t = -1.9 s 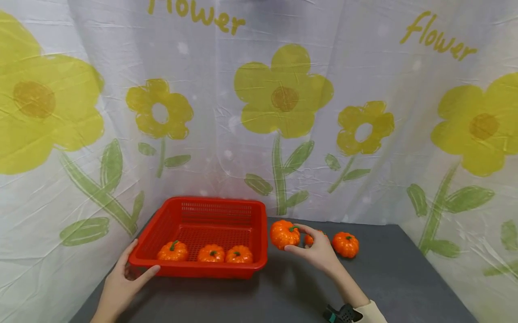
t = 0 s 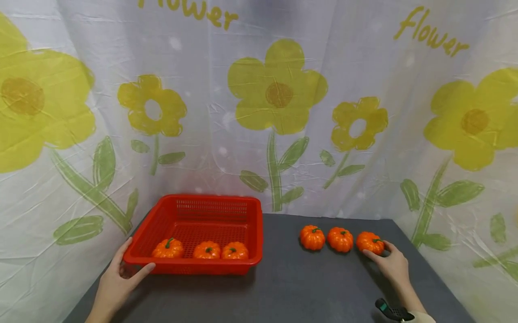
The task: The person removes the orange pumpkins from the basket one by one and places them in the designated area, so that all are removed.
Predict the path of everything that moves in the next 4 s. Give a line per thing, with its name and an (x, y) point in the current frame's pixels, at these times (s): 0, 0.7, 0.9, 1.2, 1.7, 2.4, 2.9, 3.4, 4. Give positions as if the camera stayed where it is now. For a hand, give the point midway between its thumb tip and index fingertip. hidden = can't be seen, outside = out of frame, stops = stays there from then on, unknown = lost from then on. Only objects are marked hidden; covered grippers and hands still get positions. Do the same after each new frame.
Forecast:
right hand: (369, 244) (367, 243) (367, 243) (369, 244) (371, 236) (322, 226) (299, 226) (275, 220) (240, 217)

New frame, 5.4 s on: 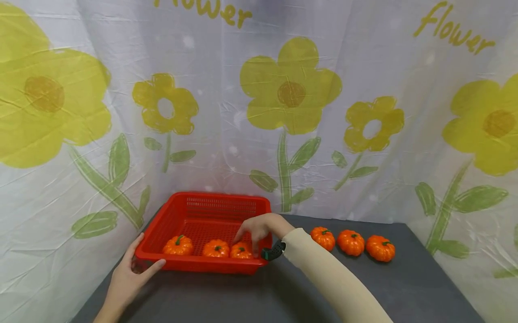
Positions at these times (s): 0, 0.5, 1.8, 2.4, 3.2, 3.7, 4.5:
small orange pumpkin: (241, 251) (241, 251) (241, 230) (244, 228) (281, 230) (325, 238) (397, 256)
right hand: (238, 250) (239, 250) (240, 227) (243, 226) (279, 228) (323, 236) (396, 255)

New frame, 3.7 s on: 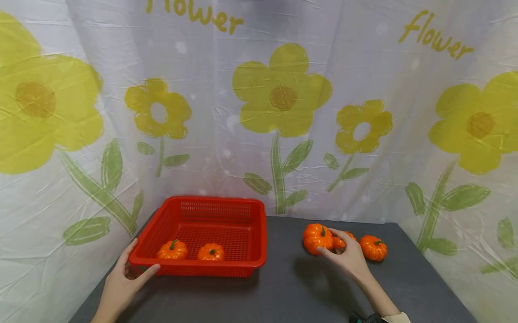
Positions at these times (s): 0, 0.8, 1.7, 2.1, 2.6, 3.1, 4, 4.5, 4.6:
small orange pumpkin: (318, 239) (388, 254) (388, 269) stops
right hand: (317, 237) (388, 253) (390, 266) (389, 266) (390, 264) (387, 256) (315, 228) (268, 219) (261, 217)

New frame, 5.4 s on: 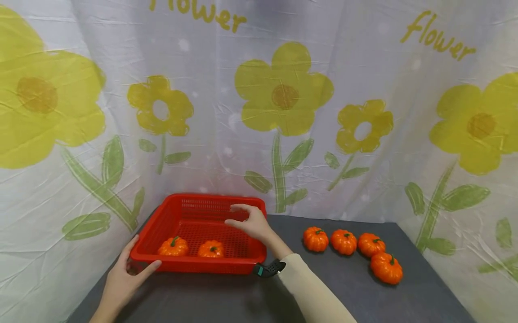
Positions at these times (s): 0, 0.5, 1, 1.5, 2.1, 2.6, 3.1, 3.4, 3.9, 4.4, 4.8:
small orange pumpkin: (211, 250) (211, 250) (211, 250) (211, 250) (209, 239) (218, 226) (237, 219) (252, 223) (282, 232) (311, 242) (327, 249)
right hand: (223, 214) (210, 232) (211, 247) (212, 248) (210, 236) (218, 224) (237, 218) (251, 223) (281, 233) (309, 242) (325, 248)

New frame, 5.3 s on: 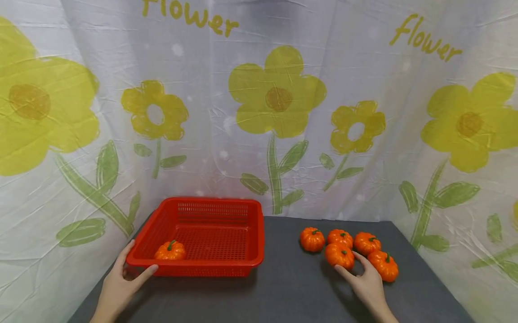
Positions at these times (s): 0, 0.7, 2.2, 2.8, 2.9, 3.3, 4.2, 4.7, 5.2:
small orange pumpkin: (339, 256) (348, 262) stops
right hand: (338, 257) (347, 263) (346, 254) (306, 232) (294, 229) (264, 223) (209, 221) (196, 225) (183, 240)

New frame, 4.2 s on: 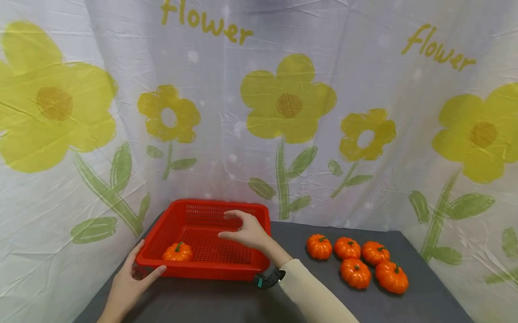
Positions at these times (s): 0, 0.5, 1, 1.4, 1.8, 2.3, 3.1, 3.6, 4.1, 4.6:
small orange pumpkin: (177, 253) (177, 253) (177, 253) (177, 253) (175, 254) (174, 254) (181, 245) (198, 236) (223, 233) (261, 239)
right hand: (217, 224) (204, 227) (191, 241) (183, 253) (179, 253) (178, 253) (183, 244) (200, 234) (225, 232) (262, 242)

